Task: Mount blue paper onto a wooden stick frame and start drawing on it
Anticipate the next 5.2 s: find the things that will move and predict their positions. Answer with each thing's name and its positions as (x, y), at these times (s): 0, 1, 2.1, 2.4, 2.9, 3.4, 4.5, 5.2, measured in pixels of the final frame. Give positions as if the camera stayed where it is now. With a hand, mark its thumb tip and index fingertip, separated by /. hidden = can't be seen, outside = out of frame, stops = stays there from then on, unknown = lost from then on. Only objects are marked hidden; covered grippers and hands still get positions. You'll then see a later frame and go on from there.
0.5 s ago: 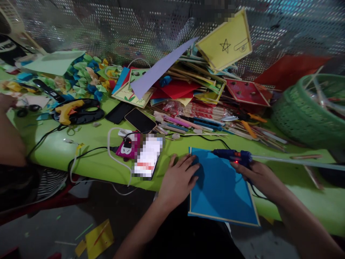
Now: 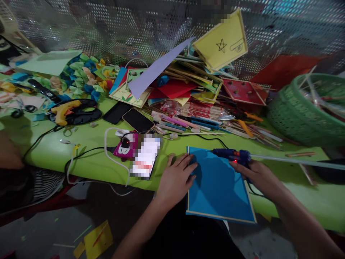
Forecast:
blue hot glue gun: (236, 156) (241, 156) (240, 158) (240, 157) (241, 157) (241, 158) (240, 158) (245, 159)
right hand: (228, 162)/(245, 175) (233, 162)/(248, 176) (233, 163)/(235, 171) (233, 163)/(237, 171) (232, 163)/(246, 174) (232, 164)/(246, 175) (233, 164)/(244, 174) (237, 165)/(251, 178)

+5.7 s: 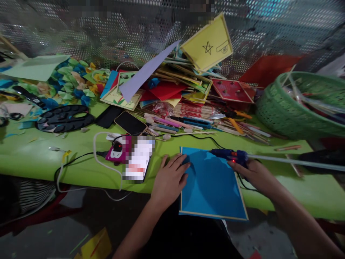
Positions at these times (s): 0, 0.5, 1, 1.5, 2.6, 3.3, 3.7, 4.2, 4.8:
blue hot glue gun: (233, 155) (240, 157) (243, 157) (242, 157) (240, 156) (250, 158) (251, 159) (252, 159) (257, 161)
right hand: (227, 162)/(234, 170) (232, 163)/(243, 175) (235, 162)/(239, 171) (233, 162)/(244, 173) (234, 162)/(246, 173) (242, 163)/(253, 176) (241, 163)/(254, 177) (242, 163)/(256, 177) (247, 164)/(265, 180)

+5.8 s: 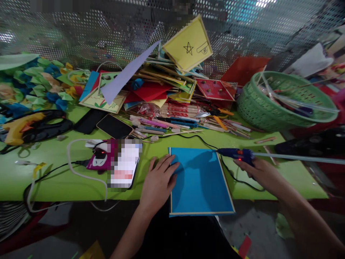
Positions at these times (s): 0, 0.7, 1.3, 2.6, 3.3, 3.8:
blue hot glue gun: (240, 155) (235, 154) (242, 155) (238, 155) (232, 154) (235, 154)
right hand: (232, 159)/(248, 171) (227, 158)/(241, 170) (235, 159)/(238, 168) (231, 159)/(244, 172) (226, 159)/(237, 171) (229, 159)/(238, 171)

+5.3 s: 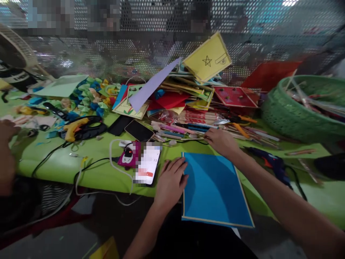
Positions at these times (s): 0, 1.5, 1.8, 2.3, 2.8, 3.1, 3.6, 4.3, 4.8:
thin wooden stick: hidden (197, 155) (197, 154) (207, 154) stops
left hand: (185, 174)/(189, 164) (188, 174)/(190, 164) (186, 174)/(190, 164) (185, 173)/(189, 162) (187, 166)/(187, 155) (187, 161)/(187, 152) (186, 161)/(186, 152) (186, 161)/(186, 152) (184, 158)/(185, 151)
right hand: (206, 137)/(204, 139) (213, 156)/(212, 158) (213, 156)/(212, 158) (245, 156)/(239, 156) (236, 160)/(228, 156) (235, 162)/(227, 157) (234, 163)/(227, 158) (233, 165)/(228, 160) (232, 164)/(225, 157)

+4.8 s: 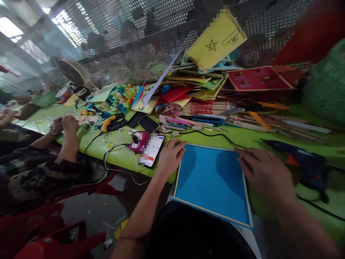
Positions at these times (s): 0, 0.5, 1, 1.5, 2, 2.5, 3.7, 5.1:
right hand: (239, 158)/(233, 151) (236, 158)/(230, 151) (244, 156)/(236, 150) (240, 157)/(233, 151) (232, 160)/(226, 151) (235, 160)/(229, 149) (239, 158)/(234, 152) (239, 158)/(235, 152)

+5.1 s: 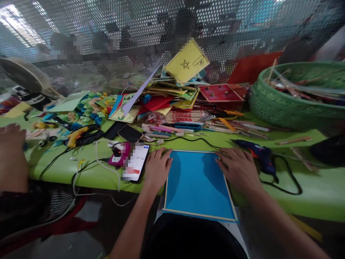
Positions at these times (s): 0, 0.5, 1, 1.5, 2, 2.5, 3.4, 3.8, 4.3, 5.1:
thin wooden stick: (194, 151) (193, 152) (192, 152) (194, 152) (194, 151) (192, 152) (181, 157) (171, 163) (170, 168) (170, 171)
left hand: (170, 158)/(171, 151) (172, 159)/(173, 150) (173, 159)/(173, 151) (172, 158)/(172, 150) (172, 158)/(173, 150) (173, 158)/(173, 151) (159, 165)/(161, 168) (156, 179)/(161, 174) (165, 156)/(172, 150) (175, 151)/(178, 146)
right hand: (218, 159)/(214, 154) (215, 161)/(211, 152) (213, 163)/(209, 153) (217, 159)/(213, 153) (214, 162)/(211, 153) (212, 163)/(208, 153) (234, 197)/(226, 187) (226, 166)/(215, 164) (220, 156)/(213, 150) (215, 161)/(211, 153)

